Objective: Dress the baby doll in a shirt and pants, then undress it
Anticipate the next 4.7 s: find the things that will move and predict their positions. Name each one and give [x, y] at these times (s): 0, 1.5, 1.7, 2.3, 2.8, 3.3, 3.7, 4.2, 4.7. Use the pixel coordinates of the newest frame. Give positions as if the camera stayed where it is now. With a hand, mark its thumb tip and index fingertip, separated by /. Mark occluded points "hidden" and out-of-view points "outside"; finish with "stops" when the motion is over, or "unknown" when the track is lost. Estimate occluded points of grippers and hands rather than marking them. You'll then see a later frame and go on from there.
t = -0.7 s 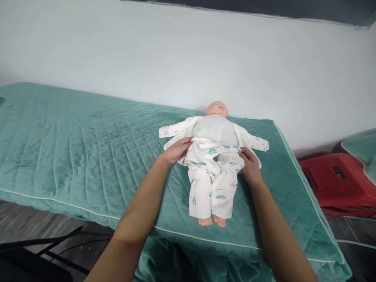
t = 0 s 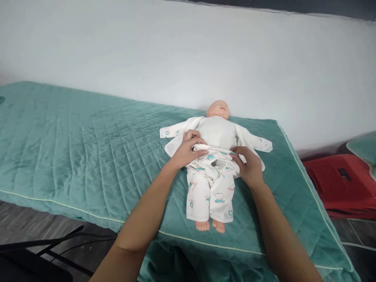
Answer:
left hand: [208, 151]/[206, 147] [197, 146]/[197, 142] [198, 147]/[196, 145] [196, 137]/[192, 139] [195, 135]/[192, 137] [197, 142]/[194, 145] [198, 136]/[193, 143] [197, 142]/[195, 142] [196, 153]/[197, 145]
right hand: [231, 154]/[233, 155] [234, 150]/[234, 149] [233, 151]/[234, 149] [233, 149]/[235, 148] [233, 144]/[236, 146] [237, 147]/[235, 147] [233, 153]/[235, 151] [235, 150]/[237, 149] [233, 153]/[233, 147]

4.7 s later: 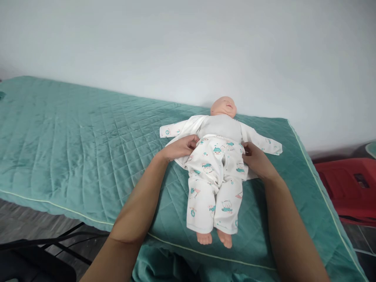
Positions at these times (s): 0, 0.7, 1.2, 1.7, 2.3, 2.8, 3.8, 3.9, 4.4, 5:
left hand: [198, 156]/[199, 147] [197, 147]/[197, 147] [201, 151]/[206, 145] [202, 150]/[207, 142] [201, 148]/[206, 138] [200, 150]/[207, 140] [200, 145]/[208, 141] [198, 142]/[204, 138] [210, 142]/[210, 139] [213, 145]/[210, 146]
right hand: [238, 157]/[238, 150] [239, 156]/[236, 155] [238, 153]/[235, 154] [236, 152]/[234, 147] [235, 152]/[233, 147] [235, 152]/[232, 147] [237, 148]/[236, 150] [238, 147]/[237, 149] [235, 146]/[236, 144] [230, 147]/[236, 151]

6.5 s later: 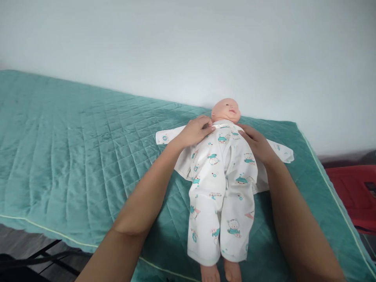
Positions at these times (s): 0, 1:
left hand: [214, 128]/[210, 132] [208, 127]/[217, 124]

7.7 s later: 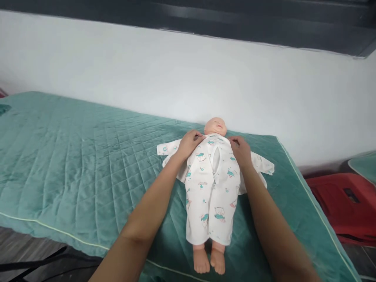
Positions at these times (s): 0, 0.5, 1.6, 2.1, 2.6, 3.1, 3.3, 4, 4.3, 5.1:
white printed baby pants: [212, 185] [212, 183] [213, 184] [218, 215] [219, 224] [217, 251] [220, 248] [229, 248] [224, 236] [214, 201]
left hand: [204, 137]/[202, 139] [201, 144]/[200, 145] [197, 143]/[202, 137] [188, 221]/[195, 207] [188, 240]/[197, 230] [178, 254]/[183, 251] [195, 264]/[203, 253] [222, 265]/[229, 259] [193, 266]/[205, 256] [189, 194]/[194, 184]
right hand: [231, 141]/[230, 141] [227, 145]/[232, 152] [232, 148]/[227, 143] [214, 231]/[212, 220] [212, 239]/[202, 231] [215, 273]/[206, 269] [237, 253]/[231, 237] [245, 270]/[243, 275] [246, 273]/[238, 270] [233, 193]/[230, 187]

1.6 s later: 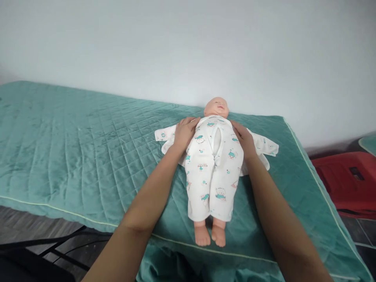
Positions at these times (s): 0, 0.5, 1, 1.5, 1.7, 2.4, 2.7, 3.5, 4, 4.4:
white printed baby pants: [213, 166] [217, 193] [218, 201] [215, 224] [217, 221] [226, 221] [222, 211] [214, 181] [216, 174] [217, 180]
left hand: [196, 126]/[202, 120] [189, 201]/[195, 188] [190, 217]/[198, 208] [180, 230]/[184, 227] [196, 238]/[203, 229] [222, 238]/[228, 234] [195, 239]/[205, 231] [189, 176]/[195, 167] [209, 170]/[210, 155] [202, 180]/[207, 171]
right hand: [234, 130]/[229, 124] [214, 210]/[212, 200] [212, 216]/[203, 210] [215, 245]/[206, 242] [237, 228]/[231, 215] [244, 242]/[242, 246] [245, 244]/[238, 242] [234, 174]/[231, 170] [232, 182]/[228, 179] [236, 186]/[231, 184]

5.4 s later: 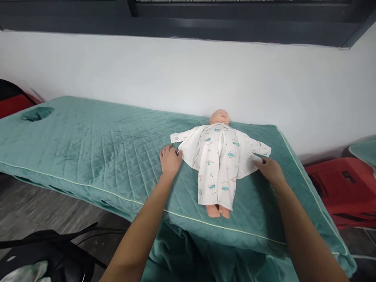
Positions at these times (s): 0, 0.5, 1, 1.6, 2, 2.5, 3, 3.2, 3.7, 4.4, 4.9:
left hand: [181, 152]/[179, 153] [189, 146]/[188, 149] [207, 141]/[211, 140] [218, 124]/[219, 126] [219, 120]/[220, 123] [219, 125]/[220, 125] [217, 124]/[218, 123] [217, 127]/[219, 124] [218, 126]/[220, 126] [219, 123]/[219, 123] [217, 130]/[219, 122]
right hand: [254, 159]/[259, 164] [225, 168]/[228, 171] [232, 129]/[231, 130] [223, 127]/[227, 129] [226, 123]/[225, 124] [223, 126]/[221, 124] [221, 128]/[220, 125] stops

